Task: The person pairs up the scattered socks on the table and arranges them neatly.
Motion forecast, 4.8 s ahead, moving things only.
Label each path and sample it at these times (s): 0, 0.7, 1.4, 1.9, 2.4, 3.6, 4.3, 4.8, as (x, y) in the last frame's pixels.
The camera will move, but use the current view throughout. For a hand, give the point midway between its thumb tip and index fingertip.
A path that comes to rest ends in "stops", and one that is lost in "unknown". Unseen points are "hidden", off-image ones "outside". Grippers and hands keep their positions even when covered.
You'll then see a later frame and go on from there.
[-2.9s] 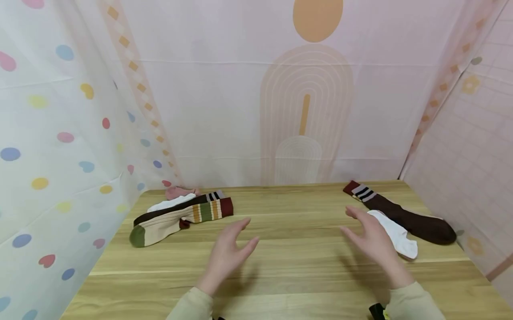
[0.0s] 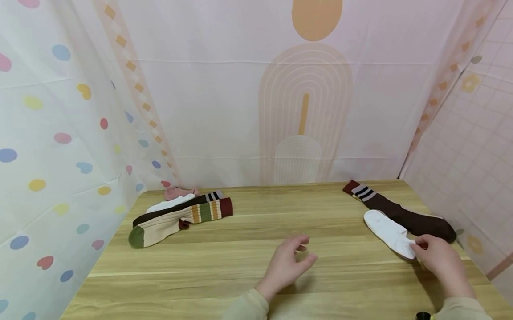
white ankle sock: (390, 234) (390, 231) (390, 227) (382, 231) (359, 237) (329, 238) (315, 228) (302, 216)
left hand: (300, 245) (314, 247) (319, 247) (321, 246) (316, 241) (294, 234) (278, 222) (267, 213)
right hand: (400, 242) (401, 234) (398, 226) (387, 226) (360, 228) (340, 231) (324, 222) (310, 212)

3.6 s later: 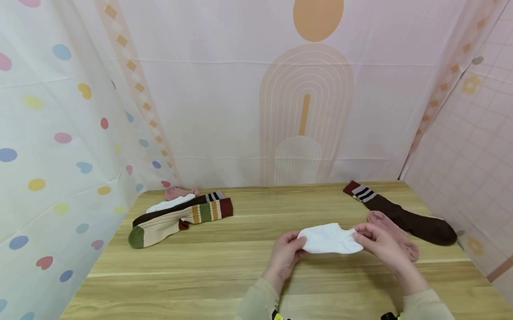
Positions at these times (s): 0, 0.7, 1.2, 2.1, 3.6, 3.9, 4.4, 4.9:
white ankle sock: (329, 239) (315, 229) (303, 217) (288, 211) (281, 207) stops
left hand: (295, 235) (278, 223) (267, 214) (257, 207) (250, 204) (255, 204) (261, 223) (260, 221)
right hand: (340, 231) (324, 222) (311, 213) (296, 204) (290, 199) (285, 205) (281, 216) (280, 216)

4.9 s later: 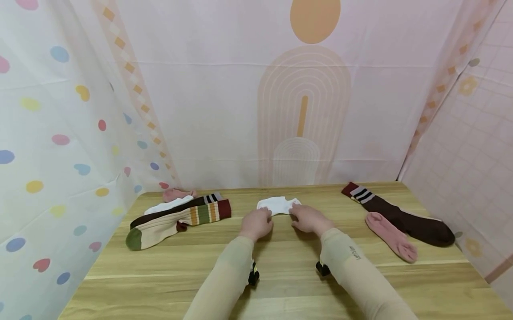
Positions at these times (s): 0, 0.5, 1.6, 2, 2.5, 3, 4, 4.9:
left hand: (258, 223) (257, 219) (255, 211) (246, 207) (226, 206) (208, 203) (178, 197) (176, 207)

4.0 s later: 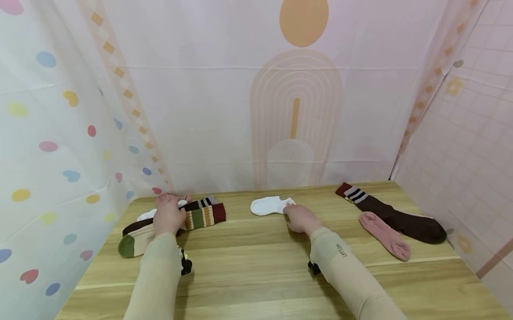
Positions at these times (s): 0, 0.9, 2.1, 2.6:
white ankle sock: (151, 213) (159, 211) (182, 198) (191, 194)
left hand: (172, 202) (170, 212) (169, 196) (173, 186)

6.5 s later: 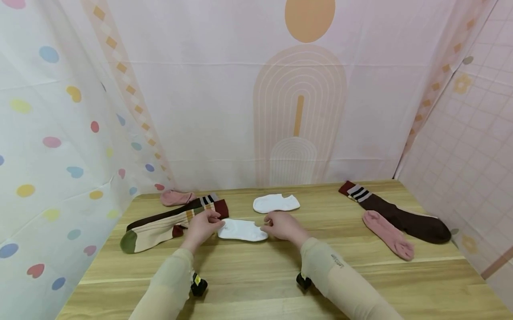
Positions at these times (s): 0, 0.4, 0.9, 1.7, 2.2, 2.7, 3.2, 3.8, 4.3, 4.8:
white ankle sock: (242, 230) (242, 230) (244, 232) (259, 224) (268, 214) (274, 202) stops
left hand: (211, 219) (212, 221) (212, 223) (225, 219) (235, 210) (241, 199) (243, 193) (243, 194) stops
right hand: (252, 224) (252, 230) (255, 231) (268, 220) (277, 210) (283, 198) stops

